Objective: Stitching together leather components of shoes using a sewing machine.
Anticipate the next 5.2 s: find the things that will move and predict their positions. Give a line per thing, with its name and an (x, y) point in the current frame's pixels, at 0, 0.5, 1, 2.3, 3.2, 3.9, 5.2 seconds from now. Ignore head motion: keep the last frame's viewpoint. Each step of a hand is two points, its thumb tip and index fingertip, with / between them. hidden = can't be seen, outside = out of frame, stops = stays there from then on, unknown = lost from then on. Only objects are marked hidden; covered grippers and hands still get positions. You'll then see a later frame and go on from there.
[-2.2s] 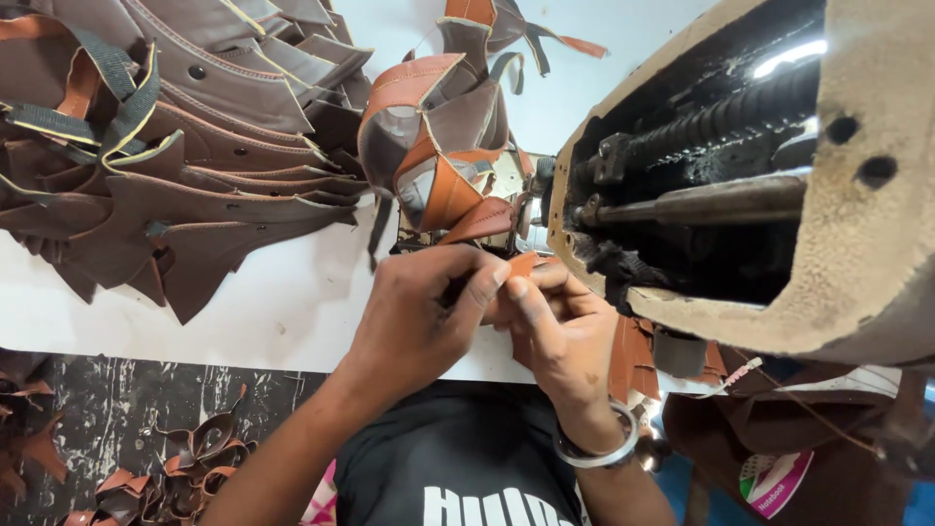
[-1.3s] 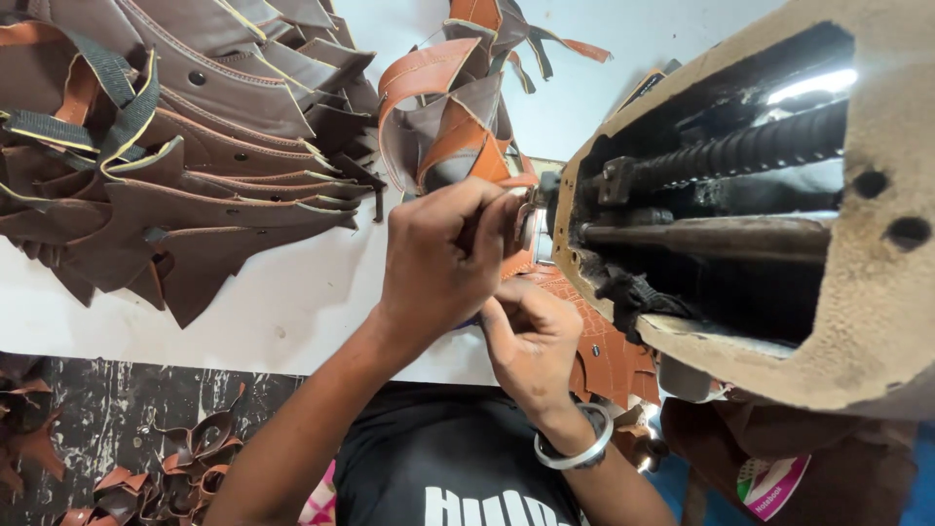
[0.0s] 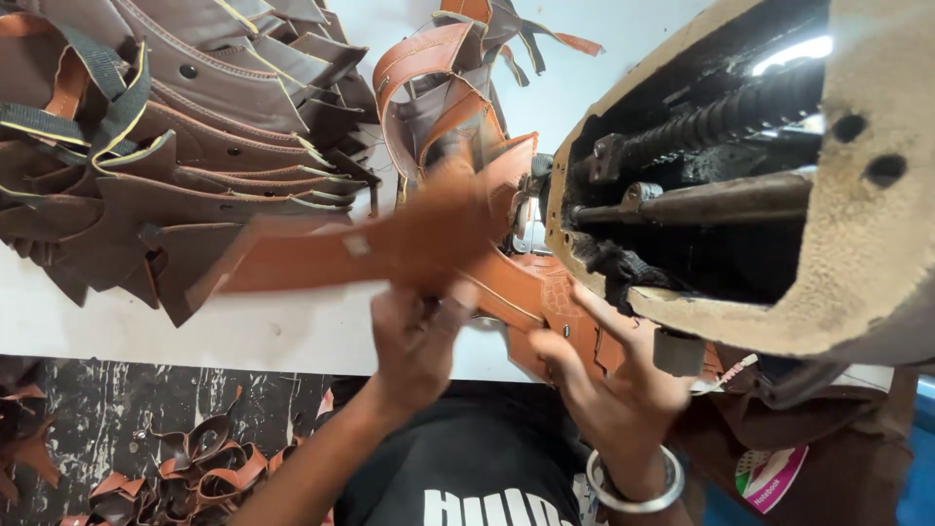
tan leather sandal upper: (402, 241) (408, 157) (419, 94) (406, 98) (463, 258) (502, 266) (491, 158)
left hand: (465, 291)/(466, 285) (492, 245)/(464, 208) (508, 191)/(479, 160) (503, 192)/(469, 148) (542, 396)/(527, 360) (498, 242)/(482, 263) (483, 322)/(514, 295)
right hand: (540, 331)/(592, 290) (513, 298)/(528, 264) (527, 279)/(531, 253) (552, 327)/(553, 311) (514, 382)/(507, 352) (469, 331)/(476, 334) (557, 353)/(567, 323)

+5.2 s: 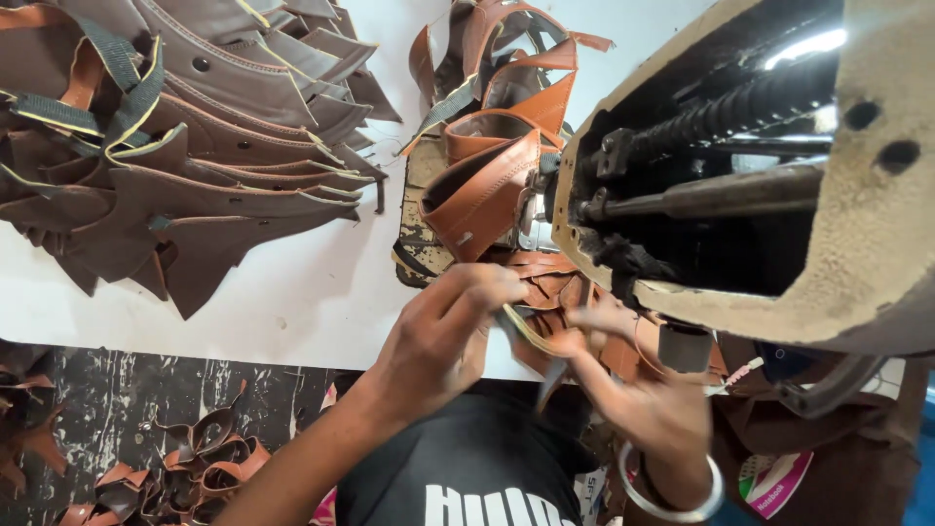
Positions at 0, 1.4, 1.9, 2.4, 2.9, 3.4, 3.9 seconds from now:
tan leather sandal upper: (541, 336) (428, 100) (412, 234) (477, 251) (507, 257) (517, 246) (531, 159)
left hand: (485, 315)/(517, 287) (521, 165)/(513, 197) (450, 224)/(486, 226) (533, 381)/(522, 351) (503, 231)/(503, 237) (511, 195)/(519, 197) (527, 153)/(526, 138)
right hand: (559, 346)/(570, 317) (537, 281)/(545, 248) (434, 374)/(437, 318) (531, 390)/(507, 357) (494, 304)/(493, 305) (490, 294)/(491, 303) (523, 283)/(519, 265)

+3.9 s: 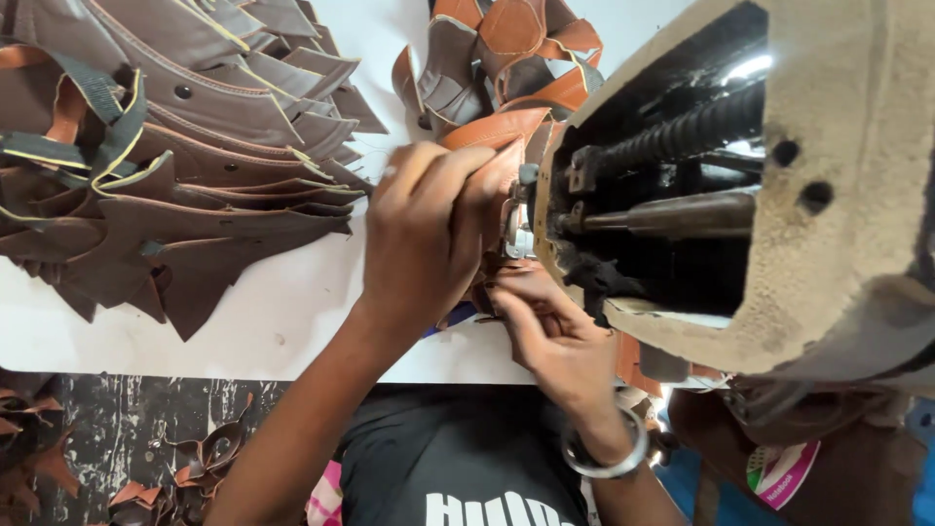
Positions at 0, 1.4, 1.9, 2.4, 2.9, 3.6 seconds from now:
tan leather sandal upper: (497, 178) (420, 197) stops
tan leather sandal upper: hidden (371, 232) (384, 164) (391, 101) (407, 283) (475, 292)
left hand: (490, 173)/(489, 159) (475, 279)/(470, 257) (473, 239)/(466, 241) (484, 174)/(485, 187) (465, 299)/(496, 325) (482, 271)/(476, 277)
right hand: (503, 297)/(499, 279) (588, 256)/(583, 231) (515, 303)/(524, 274) (516, 276)/(521, 247) (450, 395)/(447, 341) (472, 335)/(470, 328)

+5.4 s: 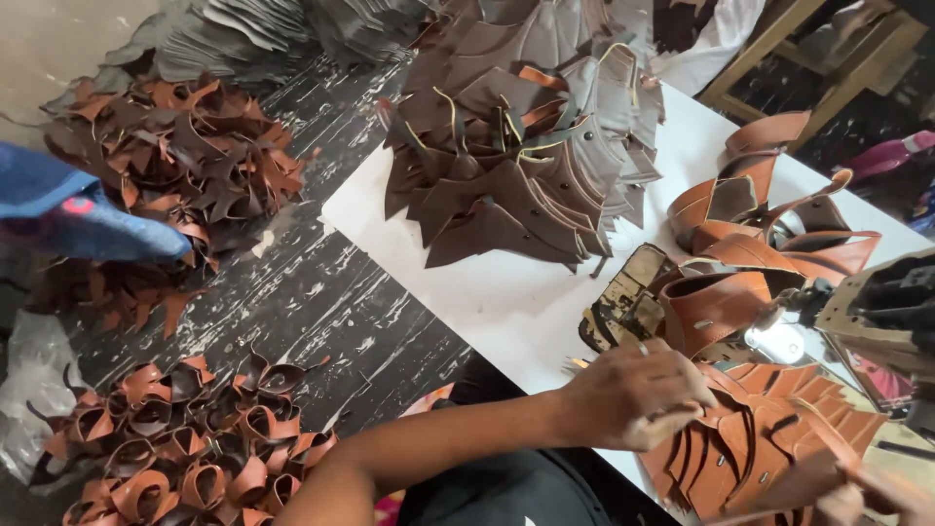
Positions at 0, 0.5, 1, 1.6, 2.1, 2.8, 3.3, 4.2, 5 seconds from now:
tan leather sandal upper: hidden (521, 336) (479, 271) (502, 244) (485, 229) (499, 339) (553, 364) (563, 323) (548, 291)
left hand: (694, 423)/(700, 413) (589, 340)/(589, 310) (535, 310)/(533, 303) (549, 285)/(550, 277) (544, 243)/(531, 257) outside/(611, 503) (539, 362)/(534, 364) (556, 251)/(547, 269) (517, 271)/(470, 207)

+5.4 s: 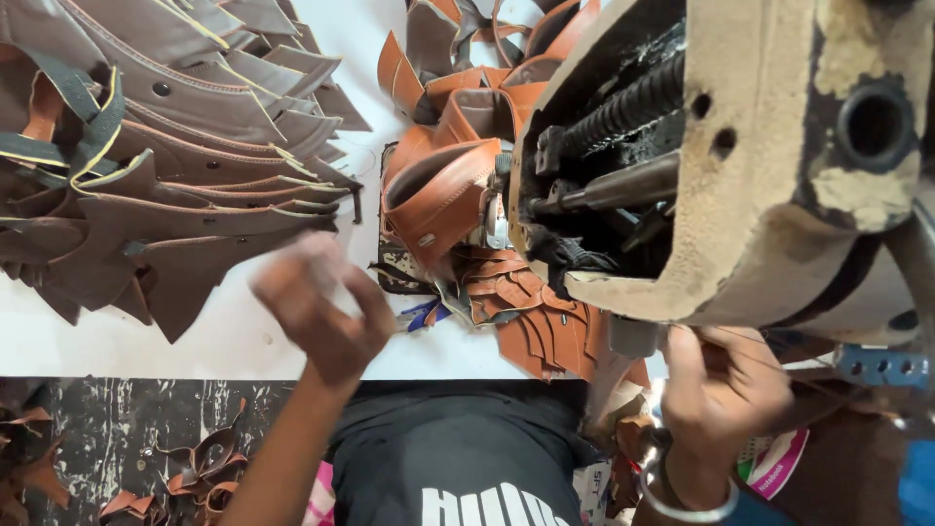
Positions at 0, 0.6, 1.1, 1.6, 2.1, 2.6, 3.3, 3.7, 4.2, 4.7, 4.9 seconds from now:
tan leather sandal upper: (614, 383) (352, 222) (351, 147) (357, 102) (329, 250) (404, 265) (450, 273) (454, 267) (461, 198) (419, 202) (419, 202)
left hand: (337, 260)/(316, 241) (453, 285)/(450, 290) (464, 239)/(446, 222) (471, 181)/(458, 188) (439, 237)/(442, 220) (503, 370)/(493, 347) (464, 246)/(453, 257) (459, 231)/(445, 250) (470, 155)/(453, 180) (515, 333)/(514, 305) (481, 281)/(476, 263)
right hand: (675, 326)/(677, 309) (484, 323)/(512, 272) (479, 296)/(487, 266) (495, 290)/(498, 267) (419, 356)/(412, 326) (457, 390)/(446, 347) (470, 310)/(468, 311) (449, 320)/(452, 322) (455, 268)/(447, 262) (547, 282)/(552, 270) (568, 288)/(570, 277)

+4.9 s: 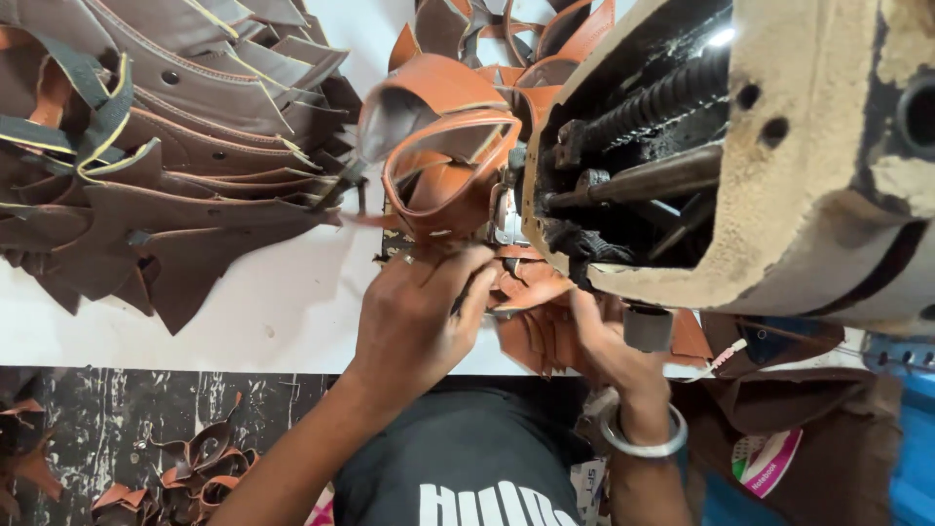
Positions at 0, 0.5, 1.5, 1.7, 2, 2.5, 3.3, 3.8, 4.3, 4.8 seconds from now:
tan leather sandal upper: (529, 289) (401, 231) (386, 125) (386, 93) (352, 115) (416, 244) (416, 242) (474, 258) (457, 264) (447, 256)
left hand: (489, 276)/(484, 258) (486, 278)/(473, 292) (481, 183)/(478, 200) (480, 150)/(473, 170) (466, 149)/(463, 168) (509, 317)/(519, 328) (557, 364)/(558, 353) (519, 384)/(521, 313) (511, 362)/(517, 339) (512, 364)/(514, 337)
right hand: (572, 288)/(576, 276) (515, 325)/(546, 280) (502, 276)/(509, 248) (505, 269)/(514, 237) (500, 286)/(497, 272) (446, 397)/(432, 346) (413, 319)/(430, 303) (538, 334)/(541, 320) (474, 370)/(488, 361) (510, 353)/(514, 341)

